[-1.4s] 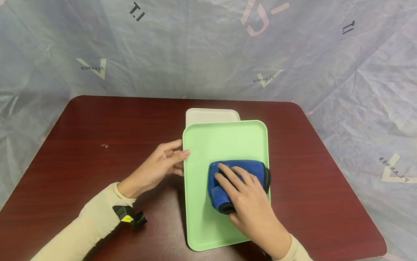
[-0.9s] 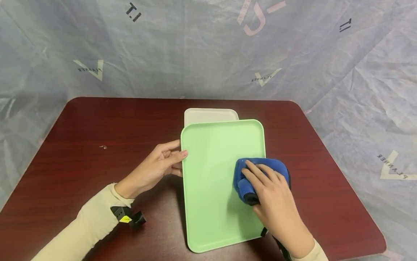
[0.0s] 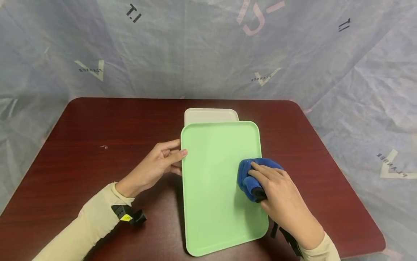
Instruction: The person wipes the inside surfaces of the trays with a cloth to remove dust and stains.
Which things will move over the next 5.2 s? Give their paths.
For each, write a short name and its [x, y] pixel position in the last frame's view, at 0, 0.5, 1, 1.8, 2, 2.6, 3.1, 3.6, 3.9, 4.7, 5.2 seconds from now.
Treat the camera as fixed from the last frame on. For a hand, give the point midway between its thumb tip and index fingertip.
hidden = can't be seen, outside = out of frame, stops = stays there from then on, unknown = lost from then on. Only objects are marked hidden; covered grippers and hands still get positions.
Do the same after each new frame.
blue cloth with black trim: [261, 180] [263, 184] [252, 185] [216, 185] [215, 186] [216, 193] [236, 187] [261, 183] [261, 181] [261, 185] [252, 187]
right hand: [260, 182] [259, 187] [244, 188] [206, 192] [202, 193] [206, 200] [227, 192] [254, 185] [259, 184] [257, 188] [243, 192]

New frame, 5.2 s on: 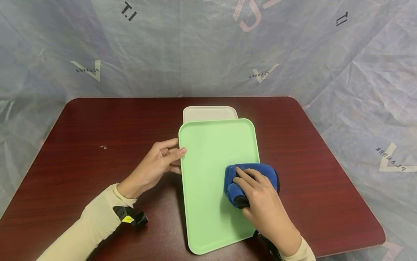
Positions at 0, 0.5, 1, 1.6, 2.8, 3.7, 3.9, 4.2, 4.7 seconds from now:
blue cloth with black trim: [251, 185] [226, 189] [213, 189] [213, 193] [258, 180] [253, 187] [246, 188] [227, 191] [210, 191]
right hand: [243, 189] [216, 196] [203, 199] [205, 203] [257, 184] [246, 191] [237, 193] [217, 197] [201, 200]

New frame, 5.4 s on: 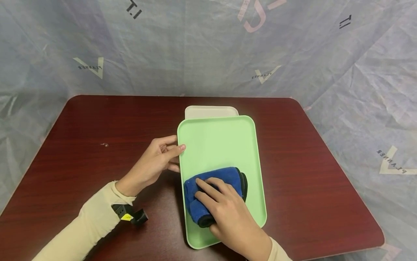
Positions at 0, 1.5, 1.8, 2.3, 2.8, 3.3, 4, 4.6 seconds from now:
blue cloth with black trim: [214, 194] [258, 183] [259, 187] [259, 188] [249, 192] [225, 197] [211, 193] [214, 198]
right hand: [208, 205] [256, 187] [256, 192] [254, 193] [241, 197] [216, 205] [203, 203] [205, 207]

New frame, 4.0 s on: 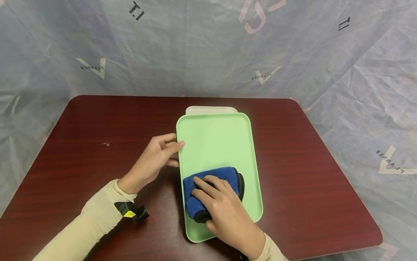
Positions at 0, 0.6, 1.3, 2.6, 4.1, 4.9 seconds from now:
blue cloth with black trim: [212, 192] [215, 196] [233, 194] [261, 197] [215, 195] [221, 200]
left hand: [188, 143] [191, 150] [192, 150] [192, 147] stops
right hand: [204, 201] [207, 206] [225, 202] [258, 201] [205, 205] [213, 208]

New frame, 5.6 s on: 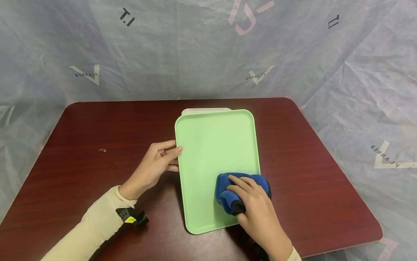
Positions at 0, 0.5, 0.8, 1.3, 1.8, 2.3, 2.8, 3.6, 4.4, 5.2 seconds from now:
blue cloth with black trim: [242, 193] [255, 188] [256, 192] [255, 193] [237, 195] [211, 195] [212, 200] [243, 194] [255, 192] [248, 200]
right hand: [238, 198] [255, 193] [254, 196] [250, 198] [228, 201] [203, 203] [203, 210] [238, 199] [257, 198] [242, 205]

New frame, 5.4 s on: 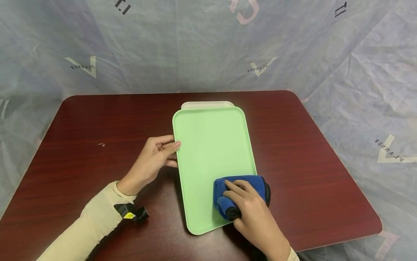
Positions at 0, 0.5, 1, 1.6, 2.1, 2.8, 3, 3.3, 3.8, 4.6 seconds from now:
blue cloth with black trim: [241, 196] [213, 199] [212, 205] [226, 199] [247, 192] [256, 191] [259, 196] [259, 197] [242, 199] [214, 200]
right hand: [233, 203] [205, 208] [203, 215] [220, 206] [245, 198] [257, 196] [258, 200] [255, 203] [233, 206] [205, 211]

